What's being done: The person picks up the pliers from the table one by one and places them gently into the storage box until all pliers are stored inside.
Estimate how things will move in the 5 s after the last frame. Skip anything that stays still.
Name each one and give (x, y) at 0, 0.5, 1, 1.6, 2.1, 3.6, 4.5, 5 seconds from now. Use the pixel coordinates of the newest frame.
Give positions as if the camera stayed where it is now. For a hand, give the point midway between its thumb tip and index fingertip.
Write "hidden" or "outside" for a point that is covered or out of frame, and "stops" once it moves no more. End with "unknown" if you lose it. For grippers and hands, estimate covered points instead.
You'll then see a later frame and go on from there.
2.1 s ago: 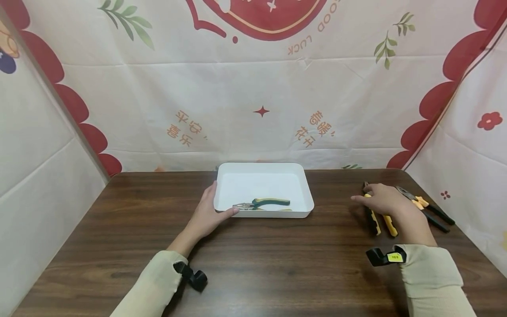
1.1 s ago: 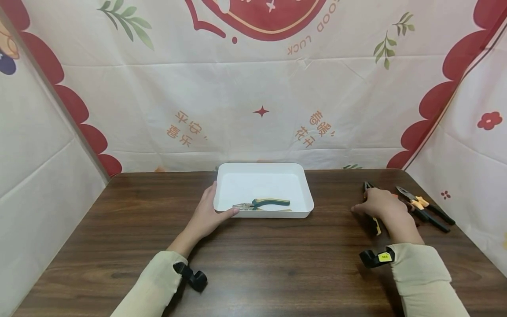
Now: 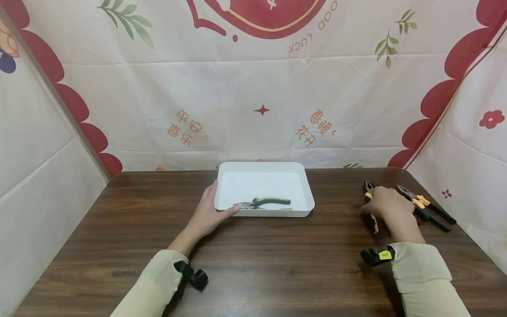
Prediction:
yellow and black combination pliers: (372, 203) (371, 202) (369, 202) (366, 198) (365, 193) (324, 156) (289, 157) (279, 162)
right hand: (378, 207) (378, 205) (374, 199) (371, 194) (368, 187) (327, 150) (293, 155) (284, 161)

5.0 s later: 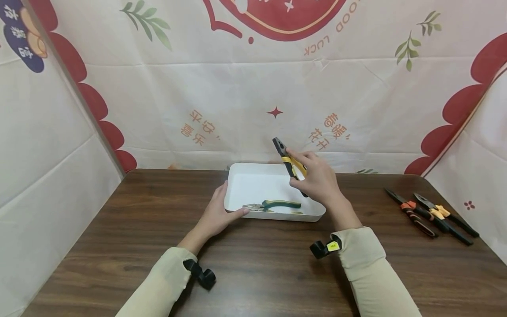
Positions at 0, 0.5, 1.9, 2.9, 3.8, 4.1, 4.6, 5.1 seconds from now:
yellow and black combination pliers: (291, 165) (280, 168) (272, 187) (271, 189) (271, 190) (276, 190) stops
right hand: (296, 164) (288, 171) (281, 190) (281, 193) (279, 192) (285, 186) (315, 185) (346, 181)

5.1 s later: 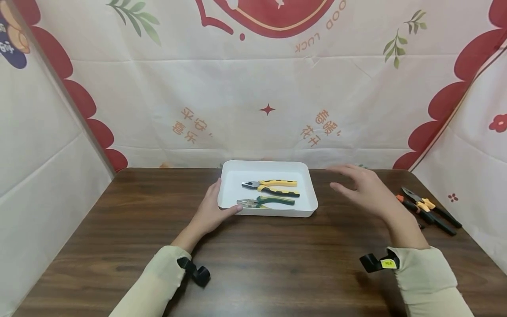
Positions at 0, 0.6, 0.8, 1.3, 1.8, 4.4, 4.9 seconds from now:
right hand: (337, 177) (366, 177) (371, 177) (383, 188) (391, 194) unknown

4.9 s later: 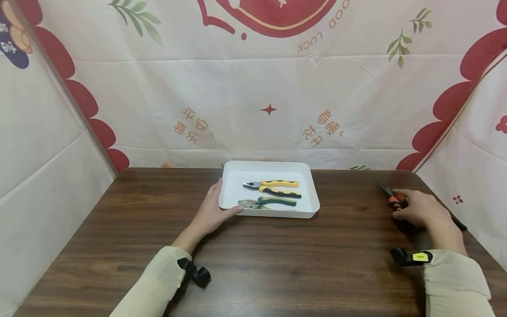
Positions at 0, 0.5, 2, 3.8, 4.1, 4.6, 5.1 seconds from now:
red-orange and black needle-nose pliers: (398, 203) (394, 194) (361, 172) (288, 173) (281, 179) (273, 185) (269, 188)
right hand: (403, 201) (397, 190) (367, 172) (297, 177) (289, 182) (282, 188) (277, 191)

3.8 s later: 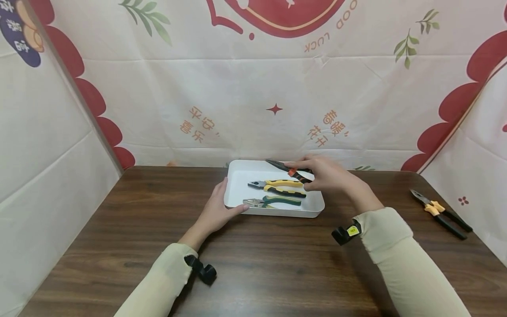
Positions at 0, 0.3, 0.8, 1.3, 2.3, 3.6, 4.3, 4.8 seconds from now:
red-orange and black needle-nose pliers: (294, 173) (286, 179) (279, 185) stops
right hand: (303, 177) (294, 182) (287, 188) (282, 191) (285, 187) (349, 182) (380, 174) (400, 176)

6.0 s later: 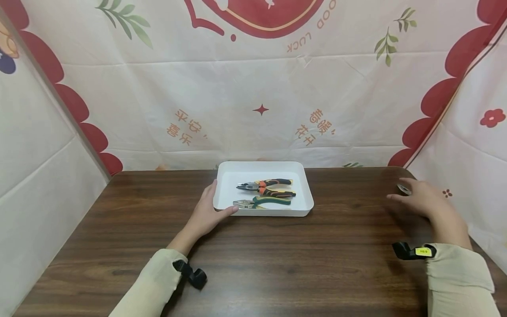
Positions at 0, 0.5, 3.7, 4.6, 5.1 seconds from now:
black pliers with pale orange collars: (425, 205) (425, 205) (408, 199) (405, 186) (405, 180)
right hand: (403, 187) (408, 193) (410, 195) (407, 182) (407, 175)

